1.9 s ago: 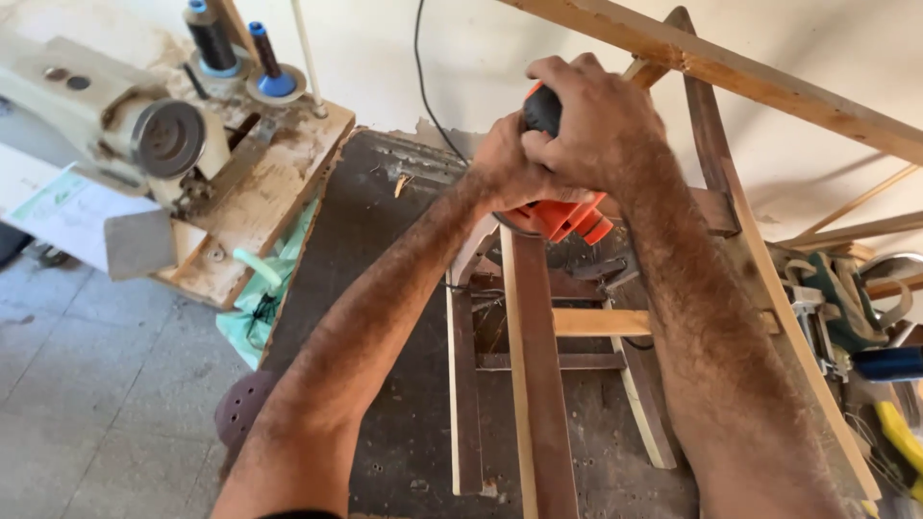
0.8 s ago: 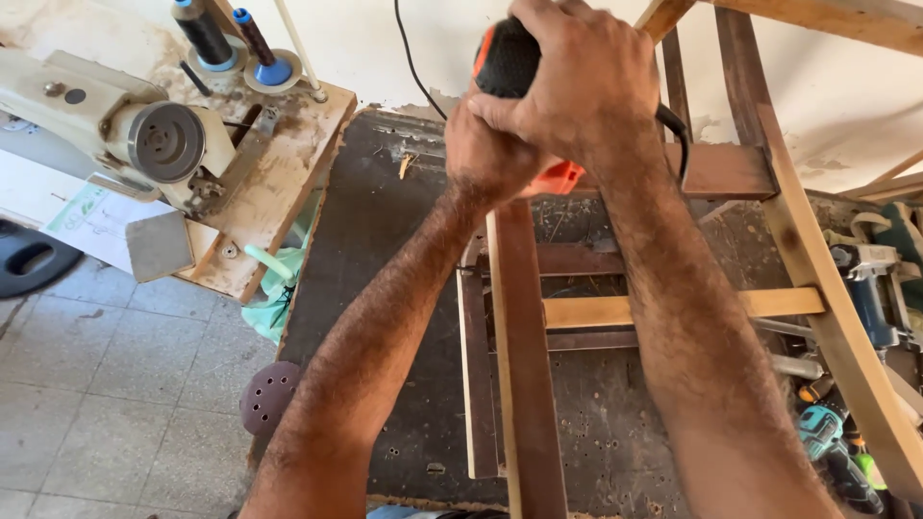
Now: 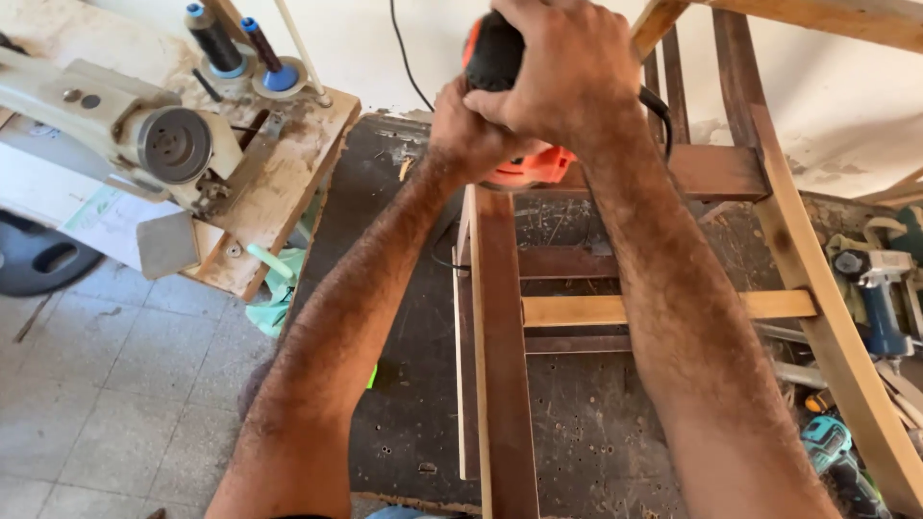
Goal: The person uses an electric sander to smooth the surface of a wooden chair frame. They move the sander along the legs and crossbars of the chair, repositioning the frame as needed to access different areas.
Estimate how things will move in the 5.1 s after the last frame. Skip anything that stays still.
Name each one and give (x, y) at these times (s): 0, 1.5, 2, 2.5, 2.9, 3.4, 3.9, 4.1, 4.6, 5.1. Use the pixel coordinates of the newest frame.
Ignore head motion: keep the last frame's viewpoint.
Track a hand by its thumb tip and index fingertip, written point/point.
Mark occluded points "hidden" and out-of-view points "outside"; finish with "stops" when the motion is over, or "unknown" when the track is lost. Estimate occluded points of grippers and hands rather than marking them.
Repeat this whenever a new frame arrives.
orange and black electric sander: (513, 104) (503, 151) (506, 121) (513, 165) (504, 177) (501, 106) (501, 131) (500, 146) (507, 201) (492, 161)
left hand: (536, 139)/(517, 98) (518, 178)/(508, 150) (522, 142)/(506, 120) (533, 189)/(521, 160) (548, 222)/(516, 166) (515, 130)/(503, 111) (527, 156)/(510, 126) (522, 174)/(504, 151) (510, 220)/(502, 208) (506, 186)/(488, 174)
right hand: (469, 99)/(496, 11) (461, 154)/(496, 59) (461, 115)/(499, 31) (468, 171)/(511, 80) (460, 190)/(501, 93) (459, 103)/(499, 28) (463, 129)/(501, 51) (460, 149)/(504, 65) (461, 210)/(505, 112) (449, 164)/(492, 78)

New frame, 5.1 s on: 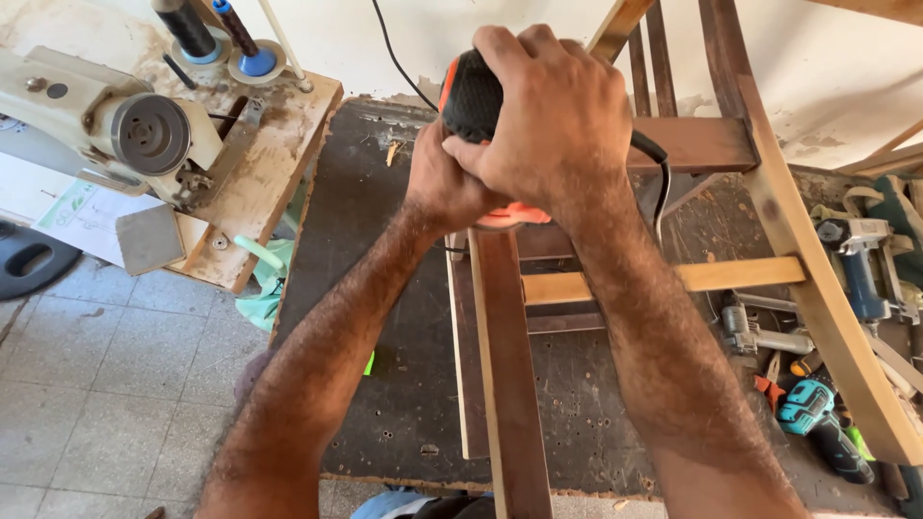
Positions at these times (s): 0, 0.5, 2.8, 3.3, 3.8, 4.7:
orange and black electric sander: (490, 138) (496, 87) (519, 198) (518, 245) (495, 164) (519, 174)
left hand: (505, 164)/(486, 153) (515, 118)/(491, 94) (530, 226)/(507, 208) (536, 275)/(510, 251) (519, 200)/(490, 170) (534, 191)/(522, 143)
right hand: (447, 142)/(489, 51) (455, 84)/(495, 12) (472, 198)/(531, 116) (484, 252)/(537, 179) (535, 229)/(566, 184) (474, 185)/(508, 122)

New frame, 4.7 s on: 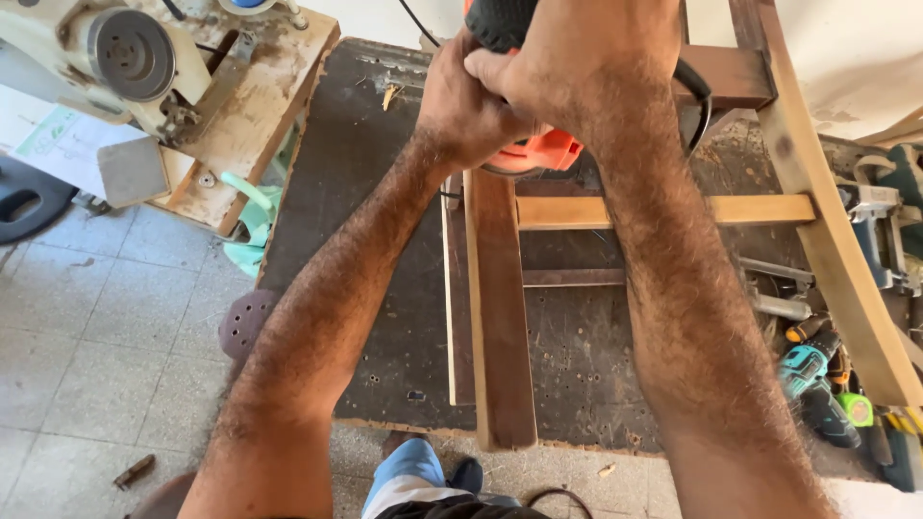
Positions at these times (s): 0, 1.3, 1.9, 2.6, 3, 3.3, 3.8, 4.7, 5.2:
orange and black electric sander: (519, 79) (454, 58) (437, 334) (504, 469) outside outside outside (536, 374) (486, 463)
left hand: (535, 101)/(524, 45) (485, 80)/(467, 54) (488, 348)/(470, 325) (555, 495)/(498, 432) outside/(509, 473) outside/(534, 442) outside/(509, 456) (568, 405)/(538, 348) (506, 465)/(429, 376)
right hand: (469, 89)/(509, 13) (405, 73)/outside (390, 378)/(354, 248) outside/(463, 431) outside outside outside (500, 423)/(523, 313) outside/(466, 453)

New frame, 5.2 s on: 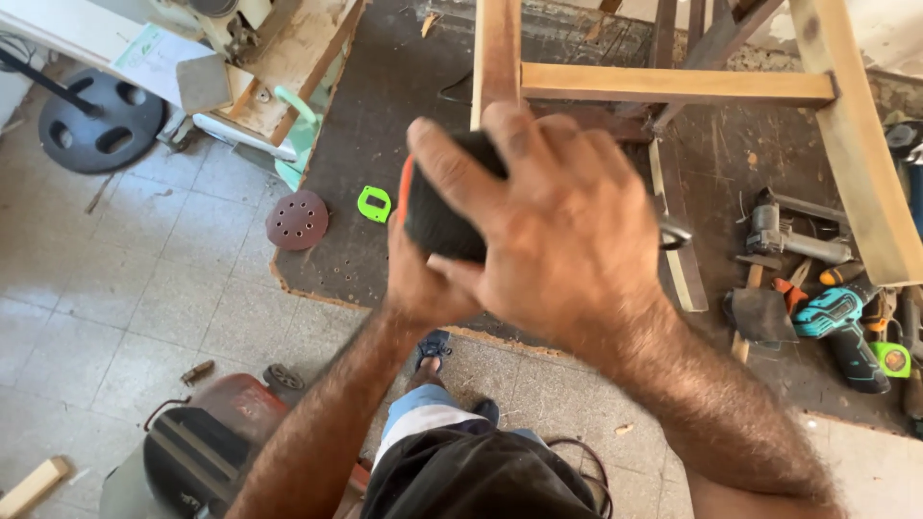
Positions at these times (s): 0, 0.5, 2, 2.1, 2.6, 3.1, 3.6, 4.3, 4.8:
orange and black electric sander: (461, 211) (498, 302) (491, 166) (491, 178) (483, 165) (487, 161) (485, 160) (508, 169) (452, 170)
left hand: (485, 243)/(426, 167) (456, 275)/(488, 261) (525, 194)/(499, 156) (522, 196)/(495, 151) (515, 208)/(494, 183) (521, 195)/(481, 171) (514, 200)/(480, 183) (546, 211)/(514, 167) (512, 214)/(491, 182)
right hand: (415, 247)/(426, 114) (449, 325)/(412, 297) (456, 206)/(469, 63) (455, 212)/(469, 78) (452, 186)/(463, 64) (455, 190)/(463, 62) (452, 184)/(463, 56) (477, 193)/(484, 62) (431, 211)/(418, 75)

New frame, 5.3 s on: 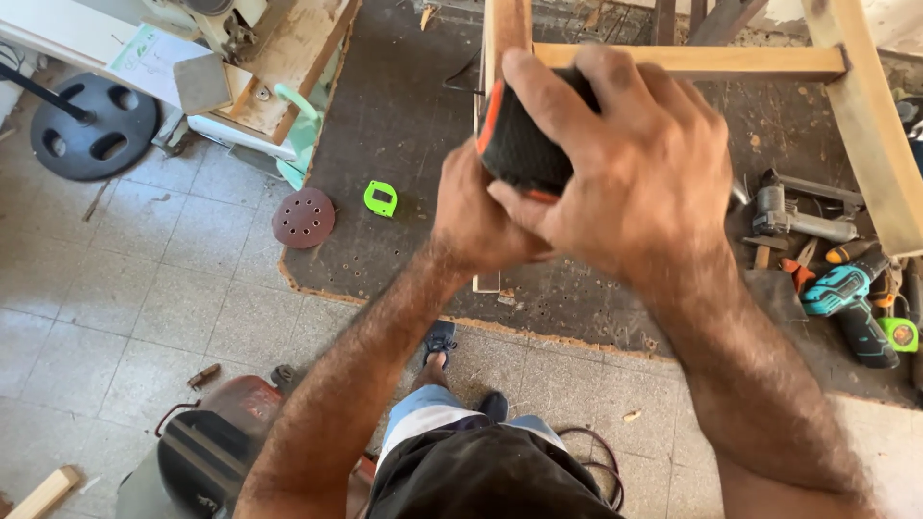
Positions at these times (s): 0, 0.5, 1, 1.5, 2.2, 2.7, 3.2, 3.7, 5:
orange and black electric sander: (534, 159) (530, 148) (533, 122) (529, 115) (535, 135) (531, 111) (523, 138) (522, 141) (521, 116)
left hand: (557, 205)/(528, 147) (567, 194)/(537, 141) (565, 172)/(531, 129) (567, 169)/(528, 123) (519, 209)/(535, 45) outside/(546, 5) (559, 19)/(583, 52) (545, 33)/(570, 66) (540, 4)/(563, 33)
right hand: (504, 186)/(519, 61) (507, 176)/(523, 43) (503, 148)/(526, 13) (503, 133)/(519, 6) (506, 169)/(515, 26) (530, 130)/(541, 18) (526, 155)/(555, 49) (514, 170)/(542, 56) (501, 143)/(539, 33)

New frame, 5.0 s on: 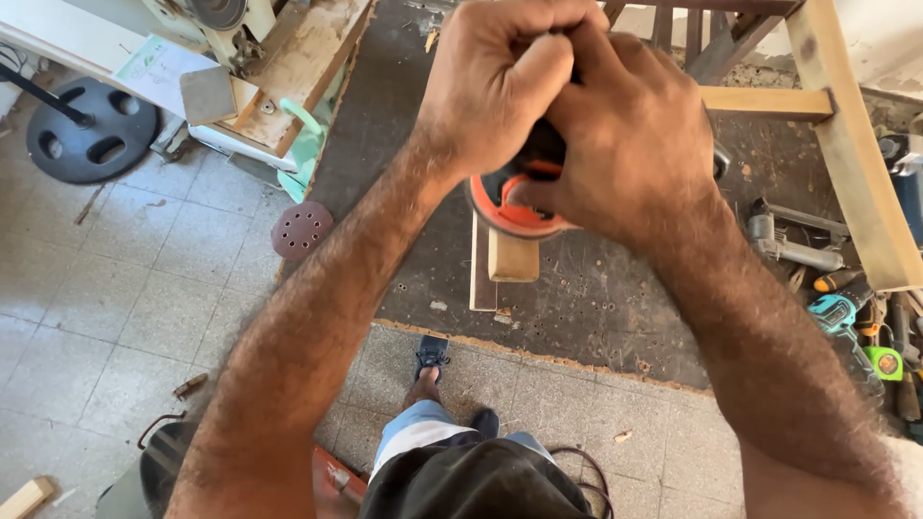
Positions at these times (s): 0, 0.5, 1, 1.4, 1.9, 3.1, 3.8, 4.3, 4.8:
orange and black electric sander: (528, 156) (533, 154) (532, 161) (530, 125) (543, 130) (546, 125) (550, 130) (531, 106) (540, 125)
left hand: (552, 59)/(572, 86) (559, 52)/(596, 67) (559, 64)/(577, 89) (552, 22)/(551, 42) (575, 29)/(574, 54) (569, 23)/(621, 19) (571, 30)/(625, 20) outside/(600, 13) (563, 22)/(618, 13)
right hand: (506, 177)/(546, 77) (529, 177)/(550, 77) (523, 197)/(550, 81) (518, 162)/(549, 48) (513, 129)/(559, 53) (528, 156)/(559, 54) (534, 153)/(565, 59) (518, 149)/(547, 42) (522, 167)/(550, 84)

